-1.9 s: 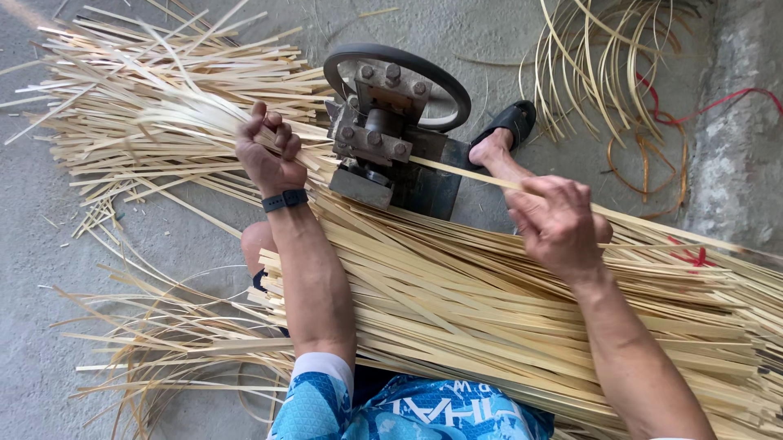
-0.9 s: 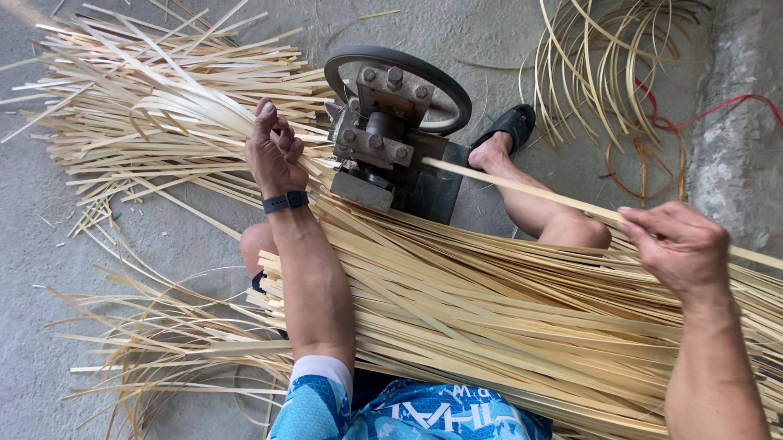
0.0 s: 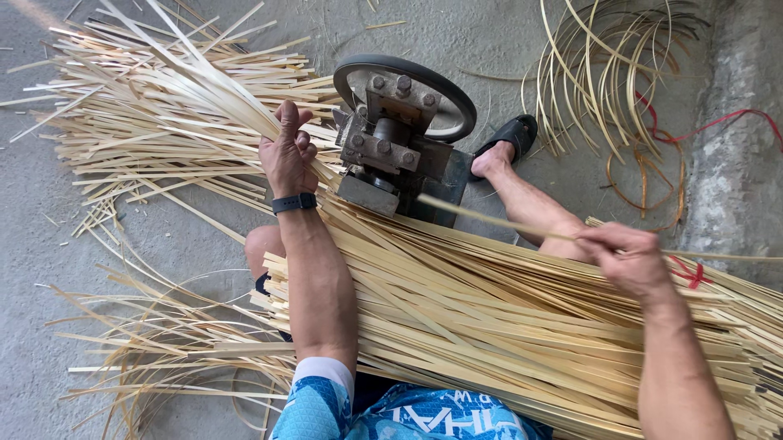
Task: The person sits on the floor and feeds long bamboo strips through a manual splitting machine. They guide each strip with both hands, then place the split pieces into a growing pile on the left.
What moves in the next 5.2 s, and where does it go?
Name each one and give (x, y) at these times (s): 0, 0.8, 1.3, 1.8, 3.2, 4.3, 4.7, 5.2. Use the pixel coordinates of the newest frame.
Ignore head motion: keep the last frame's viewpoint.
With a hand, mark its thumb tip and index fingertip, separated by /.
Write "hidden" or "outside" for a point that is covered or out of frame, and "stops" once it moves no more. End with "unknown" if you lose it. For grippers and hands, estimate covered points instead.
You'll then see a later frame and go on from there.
long bamboo strip: (606, 244) (594, 215) (426, 160) hidden hidden hidden hidden hidden
long bamboo strip: hidden hidden (566, 252) (611, 229) hidden hidden hidden hidden
long bamboo strip: hidden hidden hidden hidden (549, 256) (568, 224) (431, 167) hidden
long bamboo strip: hidden hidden hidden hidden hidden hidden (573, 253) (598, 247)
right hand: (580, 241)/(576, 236) (539, 209)/(533, 201) (524, 247)/(523, 243) (586, 228)/(584, 220) (536, 256)/(534, 250) (569, 229)/(571, 217) (538, 254)/(541, 243) (580, 252)/(579, 241)

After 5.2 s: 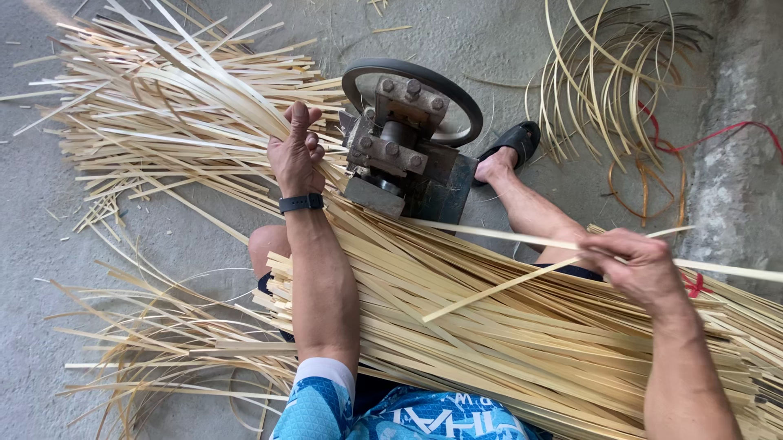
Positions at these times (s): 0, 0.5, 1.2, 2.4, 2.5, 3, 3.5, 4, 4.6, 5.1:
long bamboo strip: (599, 251) (607, 230) (513, 204) hidden hidden hidden hidden hidden hidden hidden
long bamboo strip: hidden hidden hidden (549, 220) (453, 184) hidden hidden hidden hidden hidden
long bamboo strip: hidden hidden hidden hidden hidden (588, 269) (611, 240) (547, 220) hidden hidden
long bamboo strip: hidden hidden hidden hidden hidden hidden hidden hidden (586, 254) (570, 214)
right hand: (581, 255)/(581, 244) (610, 233)/(611, 222) (555, 270)/(560, 246) (555, 237)/(566, 222) (547, 251)/(558, 233) (565, 268)/(562, 257) (616, 245)/(618, 240) (557, 226)/(560, 219) (560, 249)/(558, 247) (564, 216)/(568, 207)

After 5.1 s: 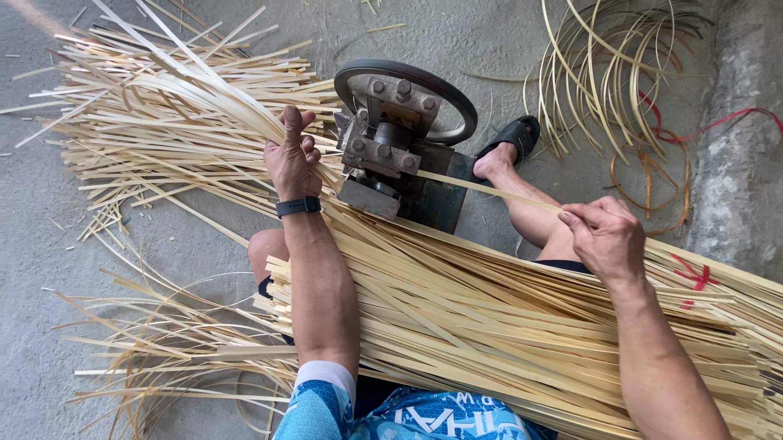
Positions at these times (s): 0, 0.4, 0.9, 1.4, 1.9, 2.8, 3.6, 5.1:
long bamboo strip: (569, 214) (557, 212) (431, 167) hidden hidden hidden hidden hidden
long bamboo strip: hidden hidden (542, 255) (587, 247) (519, 206) hidden hidden hidden
left hand: (287, 109)/(292, 112) (289, 109)/(292, 112) (289, 109)/(294, 111) (289, 109)/(294, 111) (287, 111)/(292, 113) (291, 111)/(295, 115) (287, 112)/(302, 109) (255, 116)/(279, 114)
right hand: (562, 216)/(566, 207) (531, 219)/(529, 204) (533, 257)/(531, 249) (577, 251)/(577, 241) (520, 219)/(521, 204) (551, 224)/(553, 212) (580, 250)/(579, 242) (596, 270)/(598, 254)

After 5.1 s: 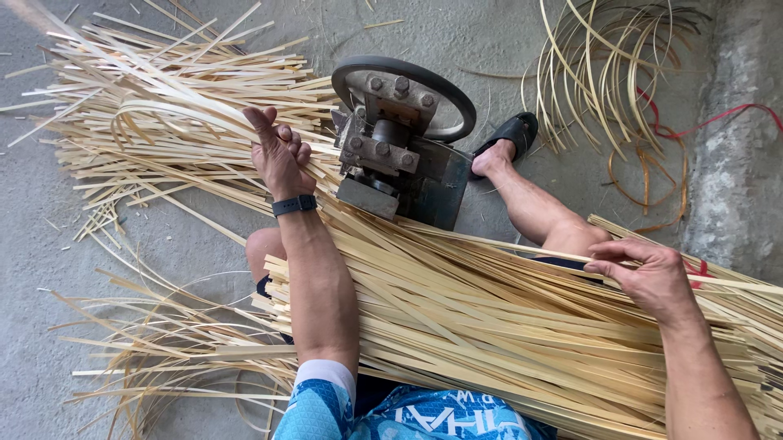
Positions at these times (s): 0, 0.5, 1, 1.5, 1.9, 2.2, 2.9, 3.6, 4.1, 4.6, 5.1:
long bamboo strip: (599, 262) (605, 242) (574, 214) hidden hidden hidden hidden hidden hidden hidden hidden
long bamboo strip: hidden (605, 247) (592, 222) (622, 228) (585, 219) (564, 213) hidden hidden hidden hidden hidden
long bamboo strip: hidden hidden hidden hidden hidden hidden (540, 262) (599, 240) (563, 213) (427, 169) hidden
thin dark bamboo strip: hidden hidden hidden hidden hidden hidden hidden hidden hidden (545, 252) (565, 246)
left hand: (249, 112)/(274, 111) (252, 113)/(277, 111) (254, 113)/(279, 114) (274, 107)/(285, 107) (244, 117)/(264, 114) (254, 113)/(276, 113) (255, 112)/(272, 102) (256, 109)/(274, 101) (281, 108)/(287, 109) (283, 107)/(295, 108) (248, 116)/(268, 105)
right hand: (593, 266)/(595, 249) (606, 252)/(607, 239) (578, 226)/(579, 210) (626, 235)/(626, 220) (560, 219)/(560, 206) (567, 222)/(571, 206) (523, 265)/(520, 255) (610, 236)/(612, 238) (559, 212)/(564, 208) (535, 248)/(538, 233) (551, 246)/(547, 239)

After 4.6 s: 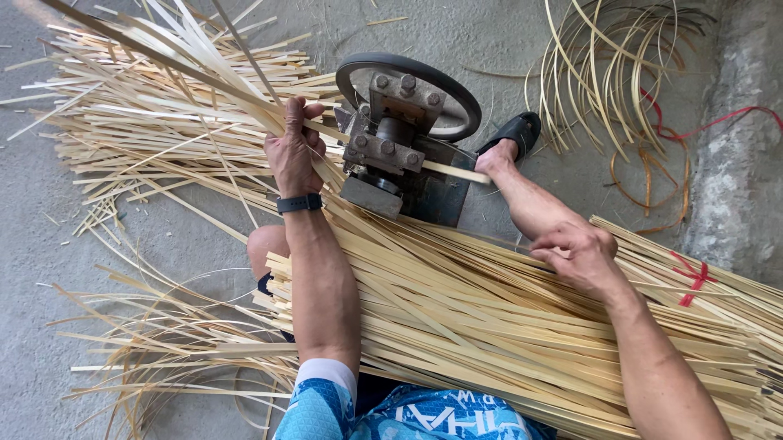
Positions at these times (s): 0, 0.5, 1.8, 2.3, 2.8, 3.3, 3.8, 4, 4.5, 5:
bunch of split bamboo strips: (250, 100) (235, 113) (238, 110) (242, 109) stops
thin dark bamboo strip: (551, 253) (571, 247) (600, 220) (584, 213) (515, 197) hidden hidden hidden hidden hidden
long bamboo strip: hidden hidden hidden hidden (594, 253) (631, 218) (604, 217) (561, 202) (428, 158) hidden
long bamboo strip: hidden hidden hidden hidden hidden hidden hidden hidden (601, 249) (573, 219)
left hand: (291, 101)/(303, 102) (255, 109)/(275, 98) (264, 102)/(283, 103) (273, 100)/(286, 102) (271, 97)/(283, 97) (273, 99)/(285, 100) (274, 97)/(284, 96) (271, 94)/(283, 92) (272, 98)/(282, 95) (280, 101)/(290, 98)
right hand: (541, 249)/(543, 234) (557, 247)/(552, 240) (602, 220)/(621, 234) (571, 213)/(576, 215) (529, 239)/(534, 225) (628, 226)/(628, 219) (577, 214)/(574, 206) (525, 226)/(523, 218) (582, 243)/(582, 238) (565, 219)/(569, 215)

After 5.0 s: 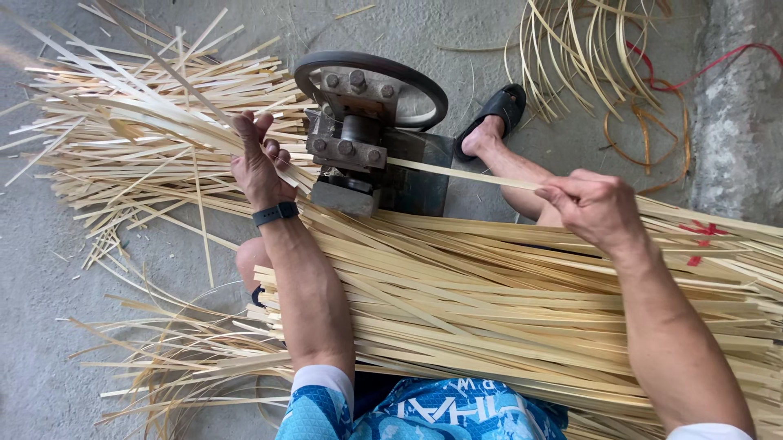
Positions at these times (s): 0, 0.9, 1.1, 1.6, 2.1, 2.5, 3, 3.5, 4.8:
bunch of split bamboo strips: (208, 132) (203, 134) (192, 151) (197, 141) (204, 132) (190, 153) (191, 142) (191, 143) (157, 137)
long bamboo strip: hidden (594, 205) (594, 192) (484, 171) hidden hidden hidden hidden hidden
long bamboo strip: hidden hidden hidden hidden (605, 202) (518, 187) (409, 163) hidden hidden
long bamboo strip: hidden hidden hidden hidden hidden hidden (554, 223) (608, 184) hidden
left hand: (236, 120)/(251, 115) (224, 127)/(244, 119) (205, 144)/(225, 128) (217, 130)/(237, 123) (230, 124)/(245, 120) (203, 145)/(222, 132) (212, 128)/(230, 121) (214, 125)/(231, 123) (184, 128)/(210, 121)
right hand: (542, 191)/(547, 186) (587, 211)/(586, 205) (583, 196)/(586, 190) (510, 217)/(513, 207) (589, 207)/(586, 198) (505, 203)/(503, 193) (538, 227)/(535, 220) (585, 181)/(585, 176) (518, 241)/(510, 230)

